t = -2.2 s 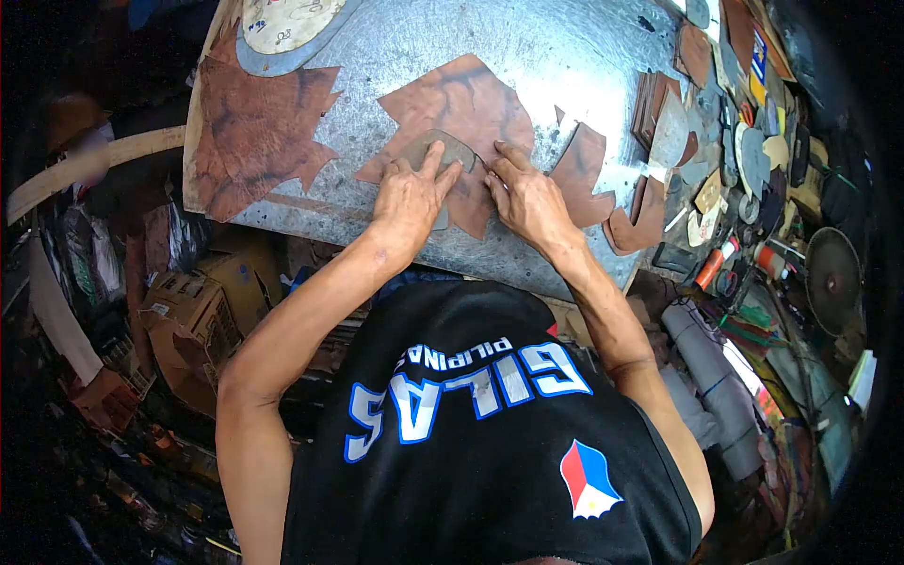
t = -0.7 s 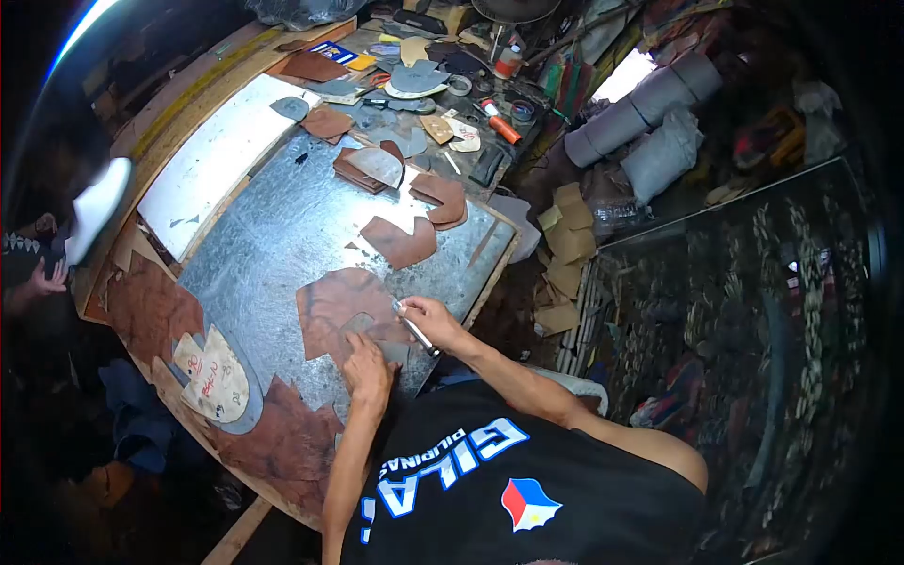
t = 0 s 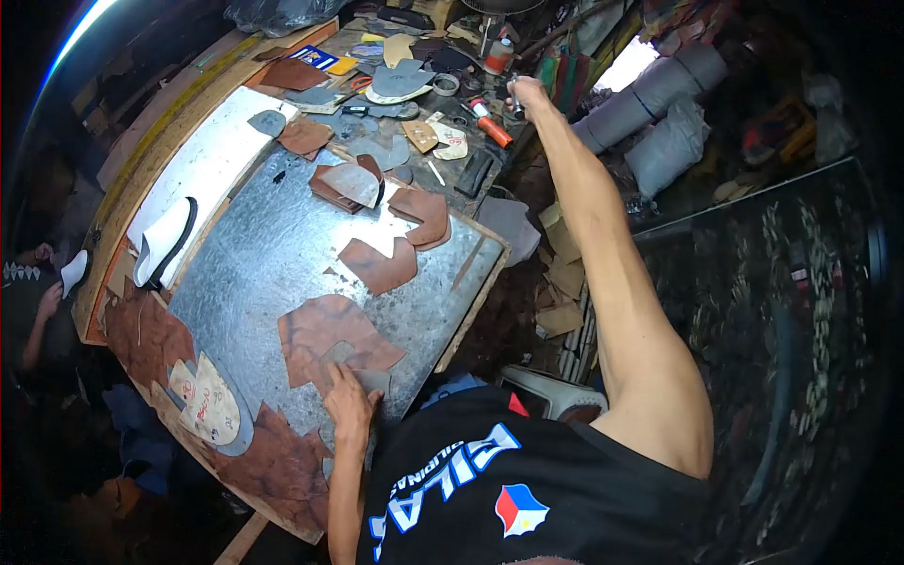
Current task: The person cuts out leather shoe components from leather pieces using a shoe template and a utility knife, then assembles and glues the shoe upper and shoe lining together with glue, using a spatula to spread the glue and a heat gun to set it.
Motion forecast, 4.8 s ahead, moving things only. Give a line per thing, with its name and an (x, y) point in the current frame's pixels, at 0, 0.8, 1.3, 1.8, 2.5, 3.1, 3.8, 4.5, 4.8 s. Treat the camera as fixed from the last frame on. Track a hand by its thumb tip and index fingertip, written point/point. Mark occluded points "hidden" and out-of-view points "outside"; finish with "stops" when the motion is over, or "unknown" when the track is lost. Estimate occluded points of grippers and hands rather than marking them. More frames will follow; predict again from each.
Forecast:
white shoe with black sole: (164, 242) (164, 242) (164, 242) (164, 242) (166, 238) (225, 366) (256, 386) stops
metal utility knife: (516, 99) (516, 92) (429, 161) (426, 177) stops
left hand: (376, 396)/(340, 368) (376, 396)/(339, 365) (368, 392)/(335, 371) (259, 390)/(264, 398) (161, 258)/(157, 257) (214, 369)/(227, 368) (245, 403)/(258, 394) (255, 408)/(268, 401) (259, 411)/(268, 404)
right hand: (503, 83)/(505, 85) (506, 70)/(506, 72) (419, 161)/(424, 151) (382, 139)/(389, 143) (292, 358)/(282, 341) (289, 364)/(276, 346) (272, 391)/(275, 363) (275, 407)/(278, 371) (291, 410)/(278, 393)

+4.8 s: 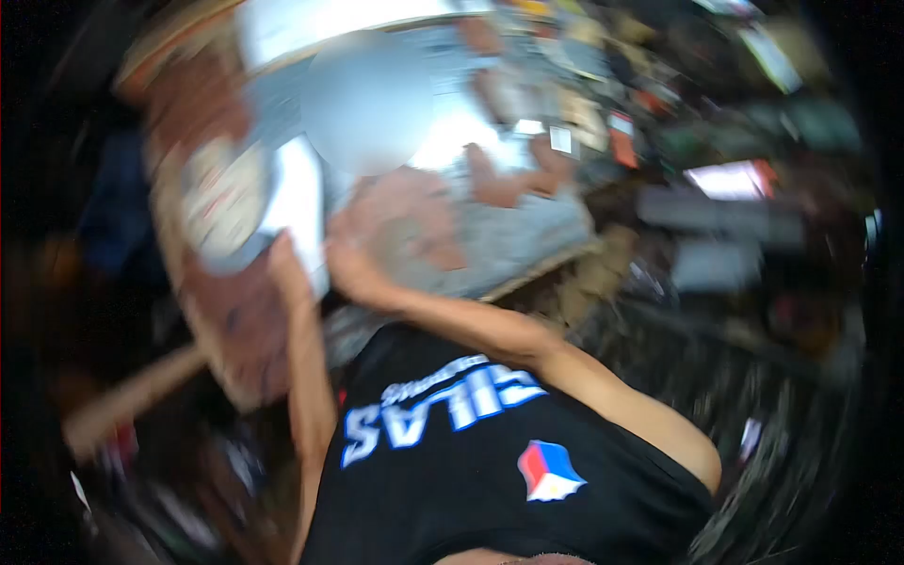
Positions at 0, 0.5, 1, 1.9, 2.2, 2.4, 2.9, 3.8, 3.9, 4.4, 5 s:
white shoe with black sole: (298, 212) (329, 199) (312, 207) (373, 173) (358, 193) (424, 226) (515, 201) (486, 215) (473, 226) (428, 242) (454, 245)
orange-handled soldering iron: (623, 145) (623, 145) (628, 142) (648, 241) (673, 229) (706, 242) (763, 241) (850, 321) (854, 341) (856, 368) (815, 297)
left hand: (289, 234)/(304, 232) (333, 213)/(327, 214) (311, 202)/(298, 189) (382, 120)/(378, 124) (318, 207)/(323, 196) (387, 228)/(404, 213) (502, 189)/(500, 181) (469, 202)/(469, 195) (451, 211)/(454, 204) (406, 237)/(415, 229) (463, 232)/(439, 243)
right hand: (325, 252)/(322, 227) (419, 241)/(410, 230) (626, 149)/(631, 151) (671, 243)/(648, 217) (691, 235)/(686, 208) (729, 240)/(719, 217) (776, 232)/(777, 221) unknown

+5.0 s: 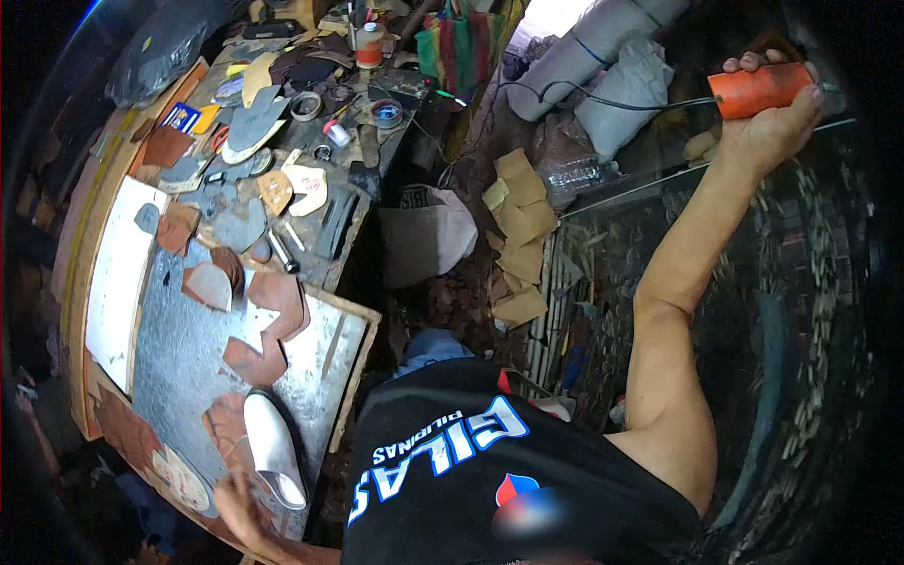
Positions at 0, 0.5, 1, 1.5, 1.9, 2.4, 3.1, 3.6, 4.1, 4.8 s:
white shoe with black sole: (274, 449) (274, 449) (274, 449) (274, 449) (274, 449) (274, 449) (268, 441) (262, 431) (265, 441) (259, 452)
orange-handled soldering iron: (760, 89) (628, 68) (498, 54) (327, 105) (295, 327) (355, 389) (332, 430) (306, 439) stops
left hand: (238, 467)/(242, 475) (454, 39)/(454, 30) (514, 60)/(507, 41) (341, 91)/(318, 94) (305, 321)/(290, 302) (369, 416)/(363, 387) (245, 460)/(260, 446) (232, 464)/(232, 435) (231, 466)/(233, 440) (260, 467)/(252, 450)
right hand: (817, 101)/(779, 58) (664, 50)/(636, 29) (515, 29)/(502, 23) (493, 50)/(488, 37) (448, 164)/(456, 149) (345, 393)/(337, 370) (352, 449)/(311, 411) (316, 443)/(285, 433) unknown

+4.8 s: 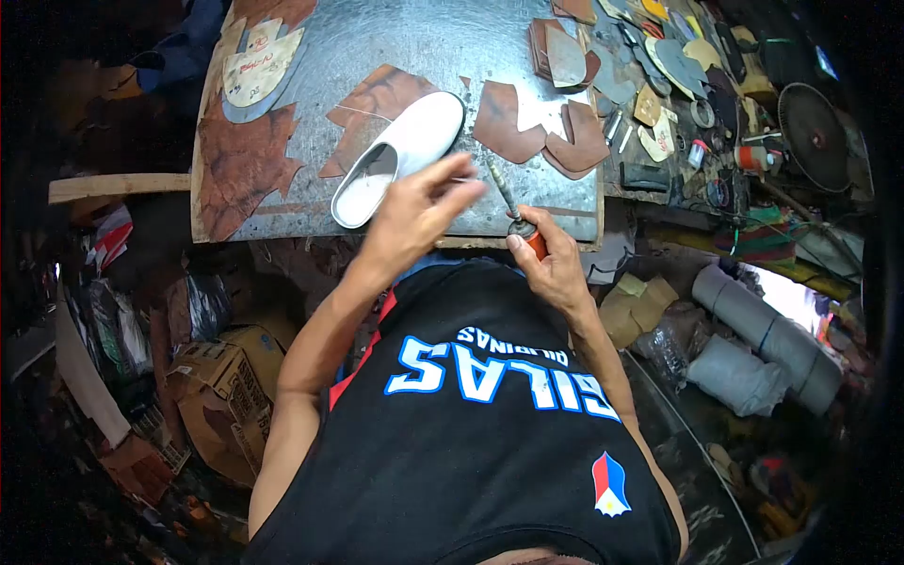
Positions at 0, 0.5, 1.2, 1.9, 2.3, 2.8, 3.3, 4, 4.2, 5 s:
white shoe with black sole: (400, 155) (400, 155) (400, 155) (418, 142) (404, 154) (384, 160) (392, 158) (434, 195) stops
orange-handled soldering iron: (524, 232) (522, 258) (616, 201) (648, 146) (659, 125) stops
metal utility knife: (614, 126) (614, 126) (614, 126) (614, 126) (620, 114) (576, 167) (400, 210) (454, 192) (434, 205) (402, 221)
length of white thread: (362, 112) (362, 112) (362, 112) (362, 112) (362, 112) (362, 112) (342, 118) (351, 141) (348, 148) (340, 166)
left hand: (471, 182)/(472, 161) (433, 160)/(446, 164) (333, 200)/(327, 182) (360, 188)/(373, 165) (352, 186)/(366, 173) (309, 185)/(316, 187) (353, 204)/(349, 191) (387, 213)/(400, 195) (380, 209)/(385, 200) (375, 230)/(373, 224)
right hand: (513, 241)/(518, 209) (512, 269)/(516, 239) (617, 201)/(630, 165) (644, 104)/(645, 101) (610, 118)/(624, 110) (573, 146)/(573, 143) (381, 211)/(384, 198) (427, 200)/(431, 190) (429, 211)/(434, 190) (419, 236)/(406, 214)

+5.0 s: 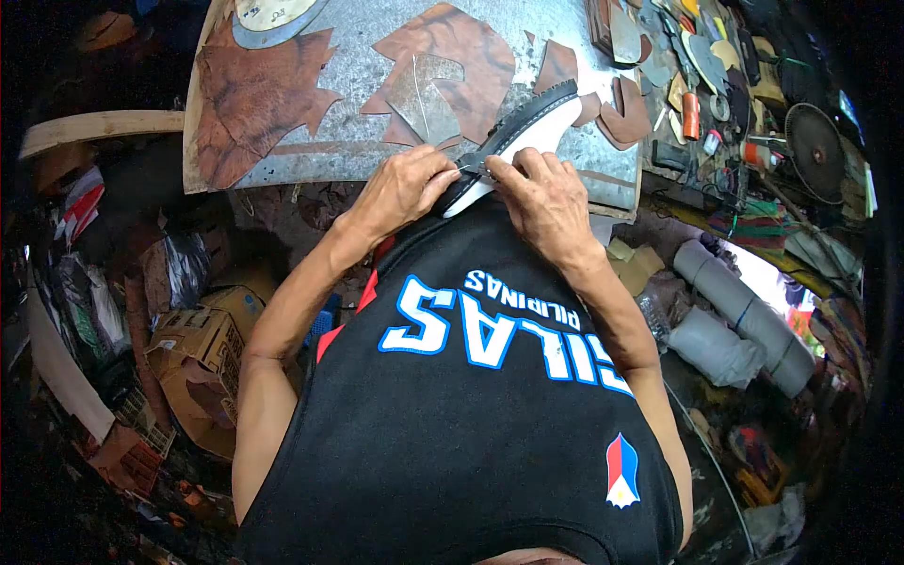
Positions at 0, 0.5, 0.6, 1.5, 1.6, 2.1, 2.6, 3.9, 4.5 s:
white shoe with black sole: (514, 144) (511, 147) (511, 147) (489, 116) (489, 118) (509, 125) (496, 119) (532, 136) (503, 125)
metal utility knife: (487, 171) (690, 138) (649, 148) (603, 139) stops
length of white thread: (420, 99) (378, 90) (370, 89) (285, 116) stops
left hand: (453, 177)/(448, 171) (336, 126)/(320, 110) (316, 121)/(292, 67) (437, 110)/(457, 134) (438, 114)/(452, 137) (466, 122)/(502, 144) (456, 110)/(501, 130) (495, 137)/(519, 156) (459, 116)/(510, 142)
right hand: (506, 189)/(495, 164) (683, 146)/(691, 124) (643, 156)/(652, 137) (485, 141)/(494, 124) (474, 141)/(485, 123) (500, 141)/(506, 135) (528, 143)/(540, 113) (518, 159)/(523, 152) (616, 177)/(629, 162)

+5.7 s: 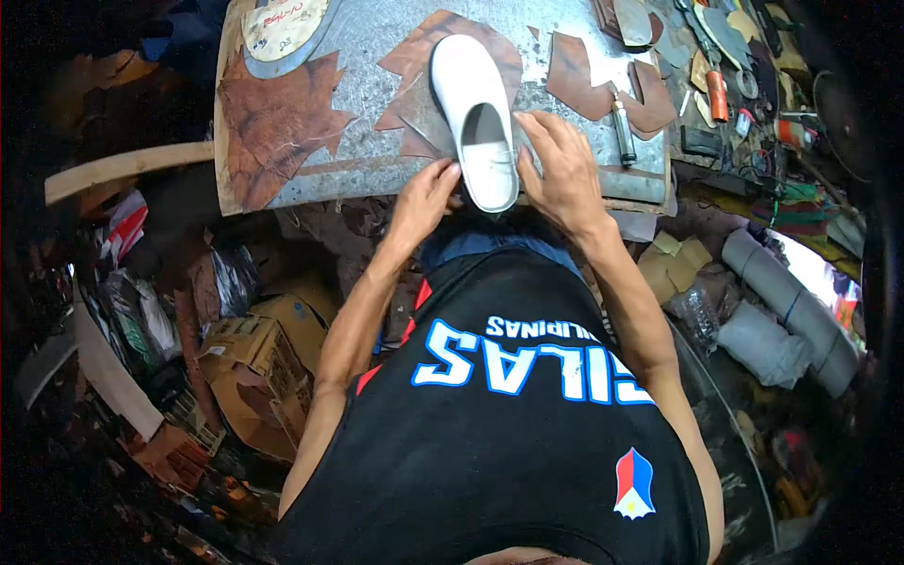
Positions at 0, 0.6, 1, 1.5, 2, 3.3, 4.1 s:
white shoe with black sole: (475, 121) (484, 119) (478, 125) (471, 127) (478, 125) (495, 132) (487, 124)
metal utility knife: (623, 131) (623, 131) (623, 131) (623, 131) (623, 131) (538, 197) (515, 169)
left hand: (445, 158)/(457, 158) (467, 185)/(457, 167) (466, 183)/(457, 165) (463, 184)/(454, 164) (477, 163)/(476, 149) (532, 139)/(509, 143) (539, 135)/(502, 139)
right hand: (530, 149)/(522, 117) (469, 163)/(470, 151) (483, 163)/(480, 150) (487, 158)/(488, 145) (532, 155)/(533, 146) (541, 215)/(539, 178) (517, 198)/(515, 168)

